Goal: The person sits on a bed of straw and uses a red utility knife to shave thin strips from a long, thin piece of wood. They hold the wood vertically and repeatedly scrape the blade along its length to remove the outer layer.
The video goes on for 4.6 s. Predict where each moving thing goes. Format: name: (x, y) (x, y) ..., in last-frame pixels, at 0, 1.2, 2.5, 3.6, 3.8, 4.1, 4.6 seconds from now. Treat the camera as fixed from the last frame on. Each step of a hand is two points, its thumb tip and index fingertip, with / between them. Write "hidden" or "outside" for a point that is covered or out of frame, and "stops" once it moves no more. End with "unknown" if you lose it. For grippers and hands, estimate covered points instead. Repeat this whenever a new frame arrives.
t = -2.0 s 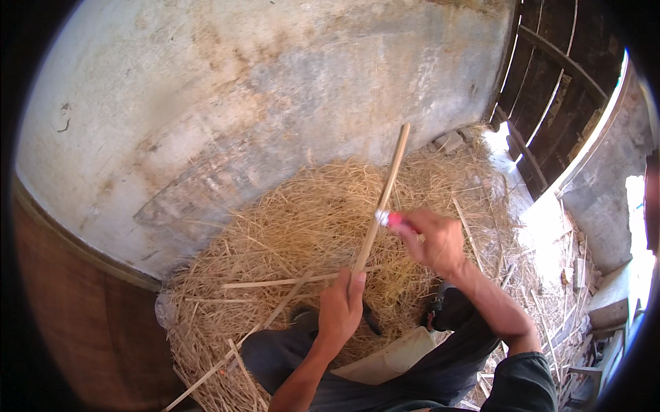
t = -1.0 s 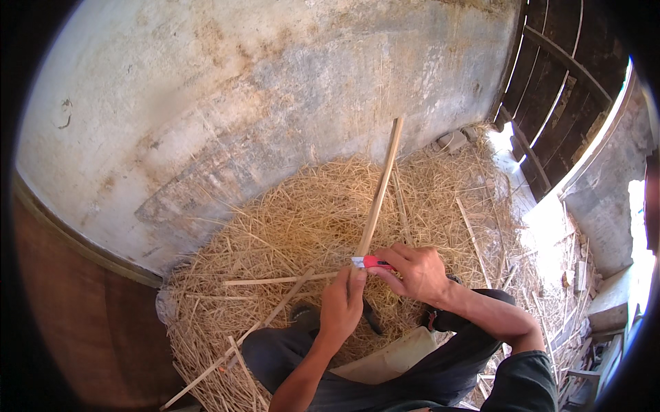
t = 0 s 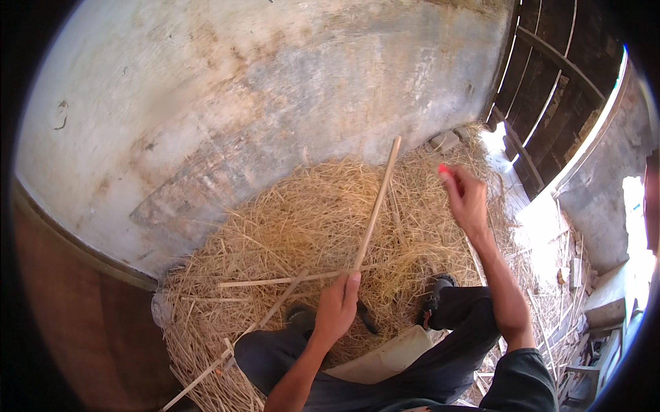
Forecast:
long flat bamboo strip: (368, 234) (389, 253) (399, 245) (369, 230) (361, 226) stops
red utility knife: (447, 172) (464, 161) (478, 182) (427, 201) (382, 256) (369, 269) (374, 262)
left hand: (356, 276)/(354, 290) (373, 289)/(365, 301) (378, 284)/(369, 286) (370, 276)/(364, 268) (370, 274)/(357, 261) (363, 273)/(358, 267) (358, 269)/(354, 272)
right hand: (441, 176)/(441, 173) (455, 161)/(460, 165) (466, 161)/(451, 163) (418, 211)/(421, 203) (381, 264)/(381, 251) (369, 277)/(369, 263) (372, 270)/(373, 257)

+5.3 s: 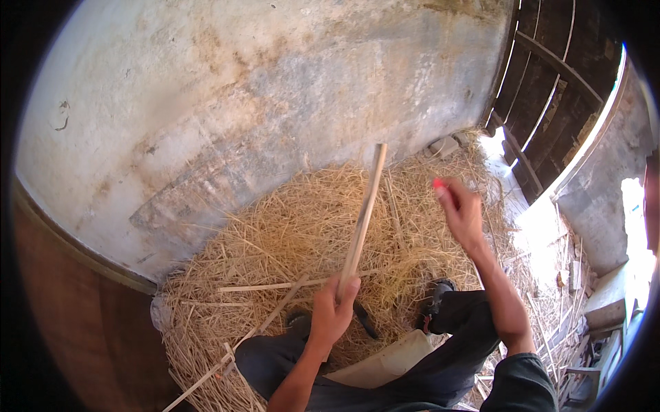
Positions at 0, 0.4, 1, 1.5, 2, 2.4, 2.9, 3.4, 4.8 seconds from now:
long flat bamboo strip: (358, 240) (355, 230) (358, 231) (364, 236) (377, 243) (366, 244) (353, 236) (355, 236) (365, 236)
red utility knife: (440, 185) (368, 276) (372, 268) (389, 239) (423, 186) (469, 159) (382, 261) (368, 271) (373, 274)
left hand: (358, 282)/(353, 285) (359, 274)/(353, 277) (357, 274)/(350, 277) (361, 276)/(351, 284) (366, 284)/(359, 289) (359, 284)/(354, 289) (363, 276)/(360, 279) (354, 273)/(360, 277) (365, 276)/(369, 285)
right hand: (436, 191)/(435, 187) (367, 283)/(367, 271) (369, 276)/(371, 264) (384, 244)/(387, 232) (415, 191)/(419, 183) (464, 157)/(465, 157) (380, 268)/(381, 257) (367, 279)/(367, 267) (374, 282)/(374, 269)

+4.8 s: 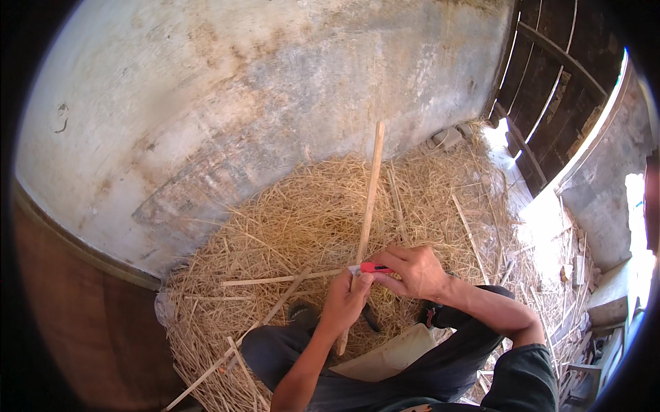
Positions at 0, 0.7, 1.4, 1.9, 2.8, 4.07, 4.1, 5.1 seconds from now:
long flat bamboo strip: (366, 229) (362, 229) (391, 253) (383, 243) (403, 234) (373, 220) (372, 220) (410, 253)
red utility knife: (374, 268) (374, 258) (474, 156) (421, 215) (439, 197) (386, 257) (383, 263) (470, 155)
left hand: (366, 270)/(371, 278) (357, 267)/(363, 279) (377, 282)/(374, 298) (362, 267)/(385, 305) (385, 278)/(383, 267) (371, 272)/(370, 274) (372, 272)/(370, 273) (382, 289)/(376, 302)
right hand: (375, 276)/(375, 262) (374, 259)/(379, 249) (468, 153)/(470, 156) (404, 217)/(394, 219) (420, 197)/(412, 183) (385, 268)/(386, 251) (382, 272)/(384, 256) (461, 159)/(460, 157)

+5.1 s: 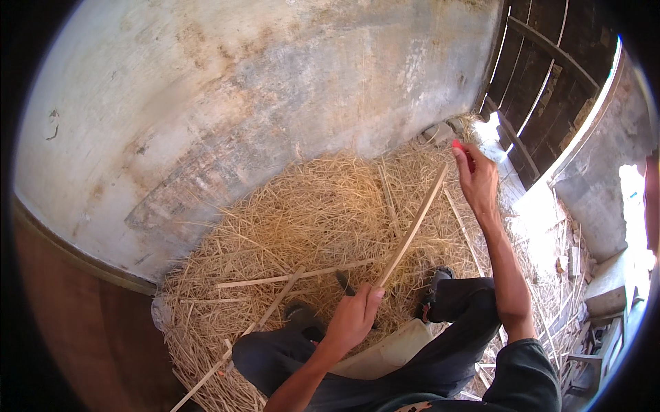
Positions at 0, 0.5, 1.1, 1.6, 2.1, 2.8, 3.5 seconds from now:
long flat bamboo strip: (402, 249) (359, 226) (360, 228) (385, 240) (359, 232) (355, 223) (366, 232)
red utility knife: (460, 149) (367, 268) (373, 245) (432, 158) (419, 198) (366, 265) (390, 211)
left hand: (375, 286)/(370, 300) (360, 271)/(357, 273) (355, 270)/(352, 276) (371, 280)/(363, 289) (347, 265)/(357, 290) (350, 273)/(356, 278) (363, 274)/(359, 278)
right hand: (451, 153)/(450, 151) (367, 275)/(368, 262) (374, 251)/(375, 239) (434, 157)/(436, 150) (414, 203)/(412, 196) (363, 274)/(364, 263) (387, 219)/(386, 207)

